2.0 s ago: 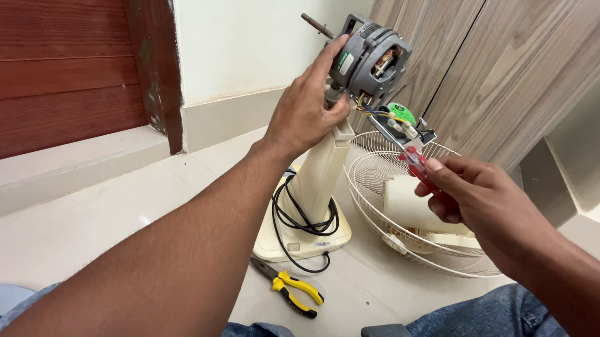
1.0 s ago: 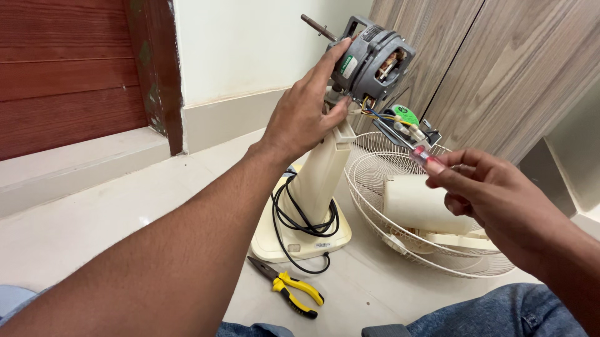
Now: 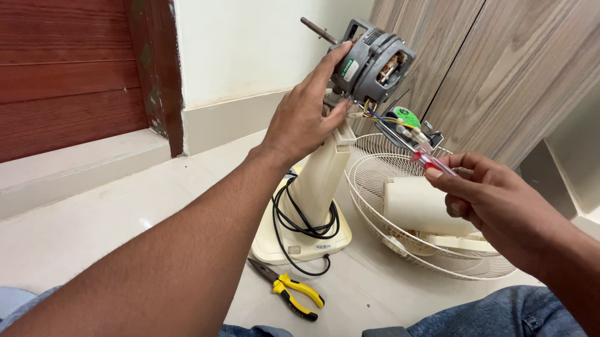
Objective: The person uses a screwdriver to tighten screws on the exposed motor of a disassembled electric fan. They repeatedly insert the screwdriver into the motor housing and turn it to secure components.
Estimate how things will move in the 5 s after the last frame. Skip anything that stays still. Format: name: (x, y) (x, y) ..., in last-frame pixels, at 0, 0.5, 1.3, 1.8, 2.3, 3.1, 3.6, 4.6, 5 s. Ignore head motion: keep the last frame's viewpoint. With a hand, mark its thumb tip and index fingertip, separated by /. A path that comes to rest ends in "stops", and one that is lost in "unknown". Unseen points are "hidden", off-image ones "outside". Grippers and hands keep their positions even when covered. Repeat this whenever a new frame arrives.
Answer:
right hand: (437, 171)/(432, 180) (432, 175)/(432, 178) (442, 167)/(435, 193) (445, 172)/(436, 189) (439, 178)/(435, 171) (446, 160)/(428, 181) (443, 162)/(434, 186) (448, 147)/(420, 175) (423, 160)/(427, 162)

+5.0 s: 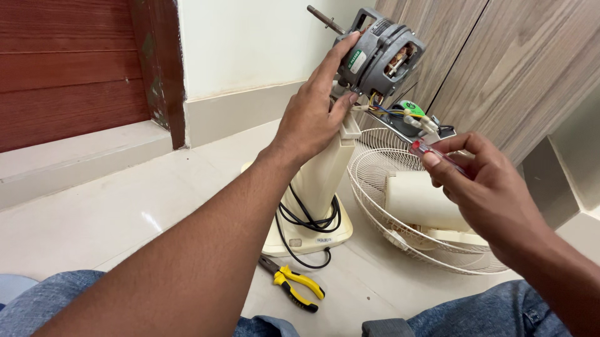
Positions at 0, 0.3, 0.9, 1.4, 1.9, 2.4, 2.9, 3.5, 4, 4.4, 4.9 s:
red-handled screwdriver: (425, 151) (428, 152) (429, 153) (424, 147) (422, 153) (416, 156) (417, 154) (412, 160) (411, 158) (408, 164) (389, 186)
left hand: (356, 98)/(353, 34) (359, 101)/(352, 34) (363, 105)/(352, 36) (362, 98)/(349, 32) (360, 101)/(351, 36) (359, 98)/(350, 36) (363, 99)/(356, 39) (364, 100)/(355, 36) (361, 100)/(355, 37) (358, 100)/(357, 37) (375, 100)/(361, 39)
right hand: (428, 157)/(432, 159) (435, 160)/(436, 158) (431, 167)/(441, 152) (451, 138)/(439, 162) (437, 153)/(425, 170) (427, 156)/(409, 179) (421, 147)/(429, 192) (415, 170)/(413, 191) (416, 162)/(420, 198) (418, 155)/(427, 199) (400, 169)/(389, 211)

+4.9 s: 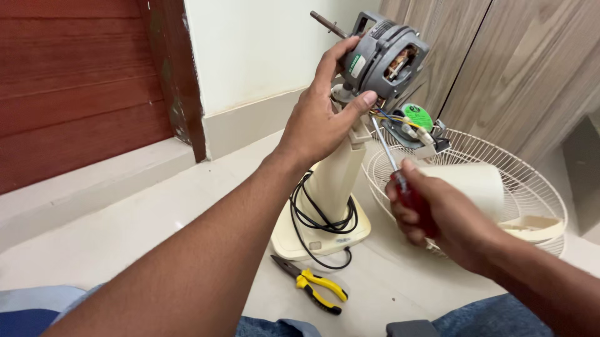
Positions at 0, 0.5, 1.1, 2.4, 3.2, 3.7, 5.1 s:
red-handled screwdriver: (399, 181) (375, 214) (371, 215) (366, 227) (338, 248) (342, 248) (334, 250)
grey fan motor: (383, 58) (379, 64) (358, 61) (354, 63) (354, 63) hidden hidden
left hand: (375, 96)/(354, 37) (401, 96)/(346, 43) (361, 70)/(332, 36) (288, 90)/(281, 90) (231, 258)/(231, 245) (241, 270)/(236, 254) (263, 232)/(263, 233)
right hand: (409, 163)/(401, 206) (364, 215)/(362, 228) (362, 216)/(356, 230) (356, 231)/(358, 245) (331, 255)/(334, 257) (333, 259)/(340, 263) (328, 262)/(330, 255)

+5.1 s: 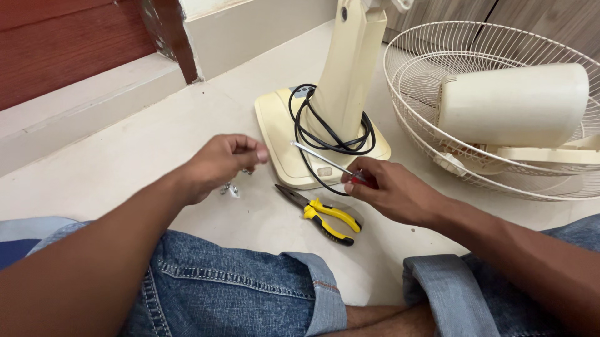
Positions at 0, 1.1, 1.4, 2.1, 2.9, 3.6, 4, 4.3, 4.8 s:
red-handled screwdriver: (351, 174) (337, 175) (337, 175) (338, 177) (351, 180) (341, 181) (343, 178) (341, 184) (340, 185)
small metal screw: (263, 154) (281, 156) (282, 156) (283, 158) (283, 160) (285, 159) hidden hidden hidden
left hand: (266, 156)/(266, 159) (277, 152)/(278, 160) (278, 155)/(282, 159) (279, 157)/(283, 158) (279, 162)/(283, 161) (284, 161)/(288, 155) (278, 164)/(279, 154) (230, 191)/(217, 193) (165, 234)/(139, 238)
right hand: (344, 187)/(346, 181) (344, 174)/(342, 185) (345, 173)/(340, 187) (346, 176)/(342, 186) (339, 193)/(354, 179) (344, 170)/(342, 190) (347, 168)/(347, 190) (346, 182)/(352, 197) (343, 183)/(351, 198)

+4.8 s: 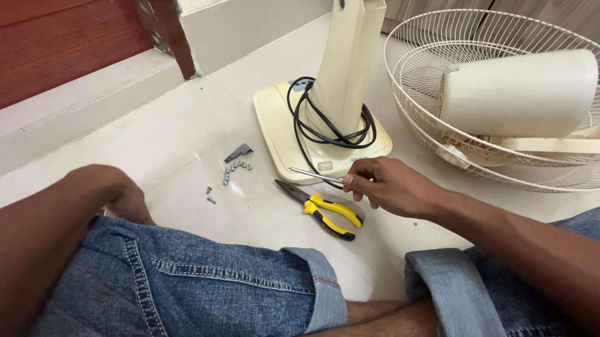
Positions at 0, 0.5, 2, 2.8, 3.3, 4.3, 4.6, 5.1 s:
red-handled screwdriver: (340, 182) (340, 182) (342, 188) (344, 179) (347, 176) (346, 177) (349, 187) (370, 204)
small metal screw: hidden hidden hidden (261, 135) (289, 145) (294, 155) (301, 162) (306, 164)
left hand: (164, 232)/(138, 236) (181, 234)/(164, 237) (183, 230)/(166, 232) (254, 129)/(259, 137) (278, 146)/(287, 146) (287, 152)/(294, 157) (294, 158)/(300, 164) (302, 162)/(306, 172)
right hand: (344, 179)/(352, 194) (344, 180)/(352, 193) (348, 187)/(353, 197) (349, 178)/(349, 191) (348, 176)/(347, 185) (350, 175)/(354, 191) (342, 192)/(330, 169) (339, 189)/(319, 163)

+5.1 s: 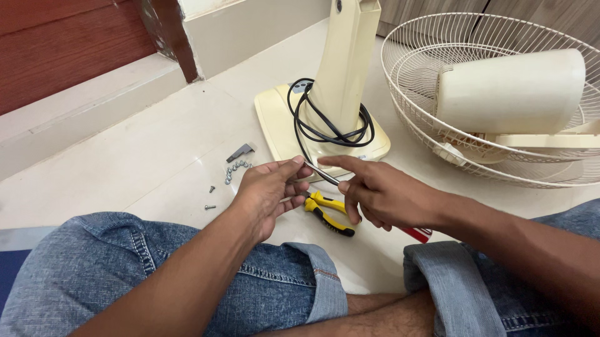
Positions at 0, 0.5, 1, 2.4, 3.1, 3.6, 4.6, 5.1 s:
red-handled screwdriver: (367, 199) (382, 209) (428, 229) outside outside outside outside outside
small metal screw: (305, 161) (309, 161) (329, 128) outside outside outside outside hidden
left hand: (301, 159)/(305, 169) (305, 157)/(308, 168) (318, 129)/(330, 141) outside outside outside outside outside
right hand: (336, 185)/(317, 160) (335, 188)/(313, 159) (368, 185)/(341, 135) outside outside outside outside outside

